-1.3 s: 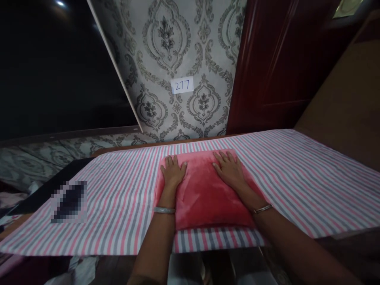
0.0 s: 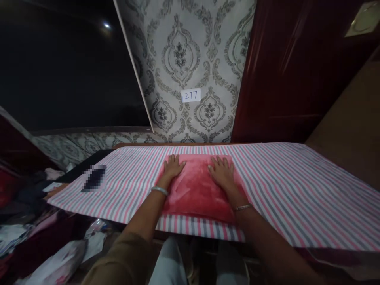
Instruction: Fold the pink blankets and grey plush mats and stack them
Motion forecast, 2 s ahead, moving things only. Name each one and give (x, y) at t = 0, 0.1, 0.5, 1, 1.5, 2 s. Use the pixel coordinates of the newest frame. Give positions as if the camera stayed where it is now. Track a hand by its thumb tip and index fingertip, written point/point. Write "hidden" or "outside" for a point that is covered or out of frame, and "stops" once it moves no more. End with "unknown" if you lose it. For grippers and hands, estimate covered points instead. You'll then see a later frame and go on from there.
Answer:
left hand: (184, 161)/(178, 155) (187, 163)/(181, 154) (199, 196)/(197, 179) (199, 196)/(197, 178) (175, 188)/(173, 175) (164, 183)/(158, 177)
right hand: (211, 165)/(213, 157) (211, 167)/(212, 157) (205, 190)/(203, 176) (205, 189)/(204, 176) (231, 193)/(235, 181) (238, 191)/(246, 183)

